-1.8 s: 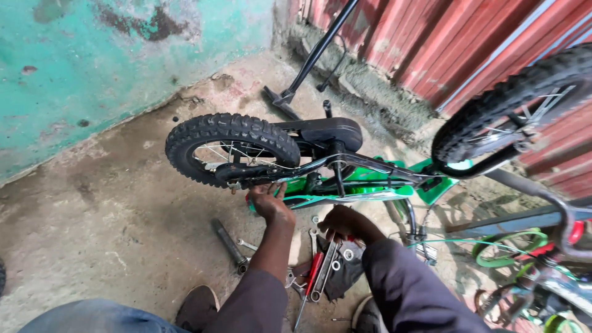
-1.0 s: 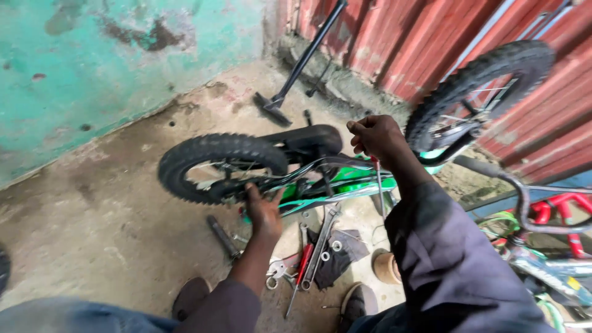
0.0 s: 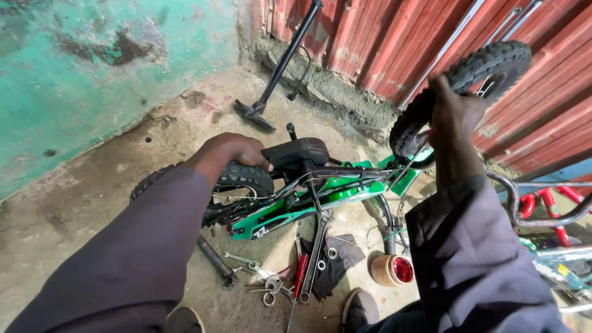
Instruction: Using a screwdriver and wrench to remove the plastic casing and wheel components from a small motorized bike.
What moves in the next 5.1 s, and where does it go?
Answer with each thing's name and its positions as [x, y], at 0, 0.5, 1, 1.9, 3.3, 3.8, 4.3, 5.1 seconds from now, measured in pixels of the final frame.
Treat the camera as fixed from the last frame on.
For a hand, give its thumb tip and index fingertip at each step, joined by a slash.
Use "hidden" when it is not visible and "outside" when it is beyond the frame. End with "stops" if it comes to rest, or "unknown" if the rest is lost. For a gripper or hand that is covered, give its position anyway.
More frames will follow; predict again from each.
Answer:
small green and black bike: [333, 183] [314, 188] [304, 177] [312, 138] [264, 133] [245, 147] [258, 161] [266, 143]
red-handled screwdriver: [414, 159] [385, 134] hidden hidden hidden hidden [395, 94] hidden
black and white plastic chain guard: [294, 153] [278, 170] [269, 166] [298, 168] [316, 170] [295, 165] [312, 159] [320, 147]
left hand: [270, 170]/[260, 164] [247, 193]/[244, 191] [255, 193]/[244, 195] [293, 193]/[281, 171] [352, 192]/[310, 187] [342, 168]/[321, 173] [349, 151]/[344, 182] [347, 137]/[310, 161]
right hand: [434, 80]/[440, 90] [402, 44]/[401, 52] [356, 101]/[363, 120] [312, 132]/[320, 142] [271, 130]/[280, 127] [253, 136]/[257, 133] [414, 49]/[416, 57] [394, 157]/[401, 147]

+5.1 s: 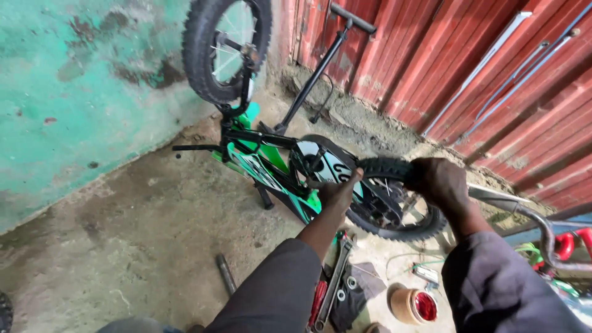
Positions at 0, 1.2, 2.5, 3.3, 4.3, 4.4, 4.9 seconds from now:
small green and black bike: [282, 165] [268, 187] [258, 162] [259, 168] [274, 176] stops
red-handled screwdriver: hidden hidden hidden hidden [421, 179] [430, 196] [377, 236]
black and white plastic chain guard: [335, 171] [326, 192] [324, 163] [327, 168] [344, 180] stops
left hand: [363, 163]/[325, 184] [169, 134]/[138, 142] [175, 14]/[173, 32] [172, 22]/[169, 35] [361, 174]/[357, 189] [365, 199]/[367, 215] [332, 188]/[330, 186]
right hand: [408, 183]/[416, 173] [389, 176]/[393, 176] [389, 151]/[391, 140] [385, 151]/[387, 153] [433, 168]/[439, 176] [440, 191]/[443, 200] [376, 257]/[376, 252]

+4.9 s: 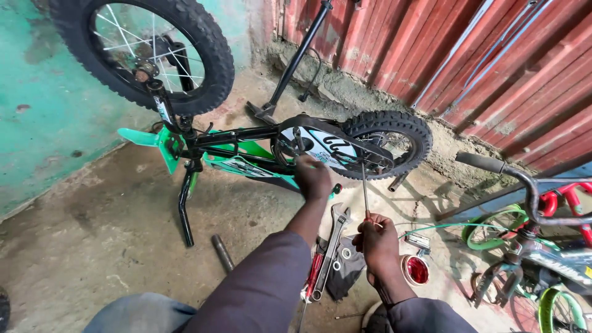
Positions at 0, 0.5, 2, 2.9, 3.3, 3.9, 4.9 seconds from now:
small green and black bike: [259, 150] [244, 152] [257, 150] stops
red-handled screwdriver: [366, 205] [350, 215] [370, 225] [372, 217] [369, 223] stops
left hand: [318, 162]/[317, 160] [290, 138]/[274, 126] [365, 188]/[359, 176] [370, 187]/[369, 192] [367, 185]/[371, 188] [357, 171]/[358, 174] [356, 171]/[360, 174]
right hand: [366, 225]/[366, 221] [348, 233]/[347, 229] [377, 231]/[366, 223] [367, 227]/[376, 231] [374, 223]/[368, 224] [365, 213]/[366, 216] [371, 207]/[370, 210]

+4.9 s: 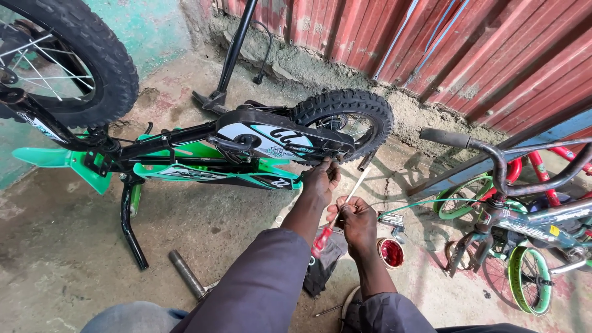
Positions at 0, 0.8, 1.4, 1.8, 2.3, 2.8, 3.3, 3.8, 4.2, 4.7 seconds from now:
red-handled screwdriver: [338, 215] [342, 218] [342, 216] [339, 188] [344, 222] [333, 222] [347, 218] [338, 260] [310, 266] [310, 266]
left hand: [326, 158]/[330, 161] [325, 160]/[330, 161] [326, 161]/[329, 162] [333, 163]/[333, 168] [337, 166]/[339, 171] [330, 163]/[334, 165] [323, 161]/[326, 163] [286, 182]/[287, 185] [207, 121]/[210, 127] [231, 129]/[219, 134]
right hand: [340, 199]/[340, 202] [340, 192]/[329, 197] [340, 189]/[328, 195] [337, 191]/[332, 199] [338, 197]/[337, 201] [335, 202]/[330, 205] [344, 198]/[350, 197] [338, 234]/[341, 236] [357, 138]/[346, 155] [339, 124]/[332, 137]

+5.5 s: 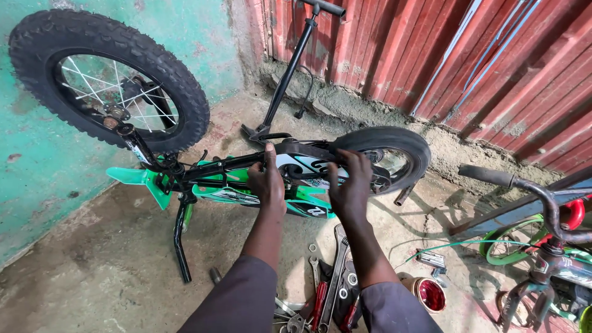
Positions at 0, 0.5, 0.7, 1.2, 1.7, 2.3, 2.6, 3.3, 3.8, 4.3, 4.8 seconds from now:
black and white plastic chain guard: [313, 165] [311, 163] [306, 163] [311, 167] [313, 164] [316, 167] [319, 168] [328, 180] stops
left hand: [272, 147]/[261, 163] [275, 145]/[268, 165] [261, 133]/[264, 157] [265, 149]/[270, 153] [303, 144]/[269, 169] [298, 146]/[265, 169] [300, 145]/[268, 168] [301, 151]/[271, 171] [310, 164]/[265, 167] [326, 151]/[317, 144] [337, 157]/[322, 156]
right hand: [332, 161]/[338, 152] [332, 154]/[339, 149] [308, 164]/[332, 152] [311, 167]/[337, 161] [321, 152]/[327, 155] [326, 154]/[330, 156] [371, 169]/[374, 166] [402, 191]/[395, 203] [389, 188]/[389, 199] stops

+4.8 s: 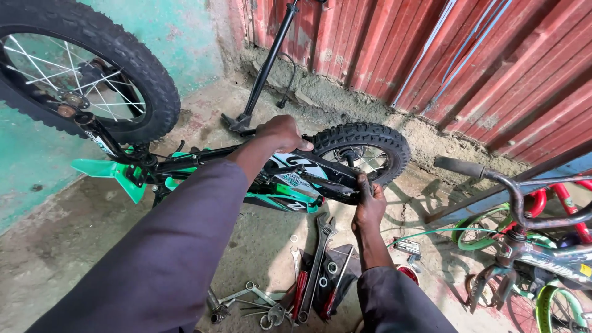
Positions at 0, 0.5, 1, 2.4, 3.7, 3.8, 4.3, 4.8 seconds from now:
left hand: [312, 144]/[297, 144] [313, 145]/[297, 142] [312, 146]/[300, 144] [265, 182]/[269, 181] [256, 169]/[245, 158] [259, 174]/[248, 160] [267, 173]/[248, 161] [262, 172]/[248, 157]
right hand: [364, 176]/[366, 189] [365, 175]/[364, 192] [363, 176]/[365, 191] [366, 171]/[370, 184] [356, 179]/[327, 176] [350, 180]/[318, 182] [344, 196]/[312, 191] [339, 263]/[342, 262]

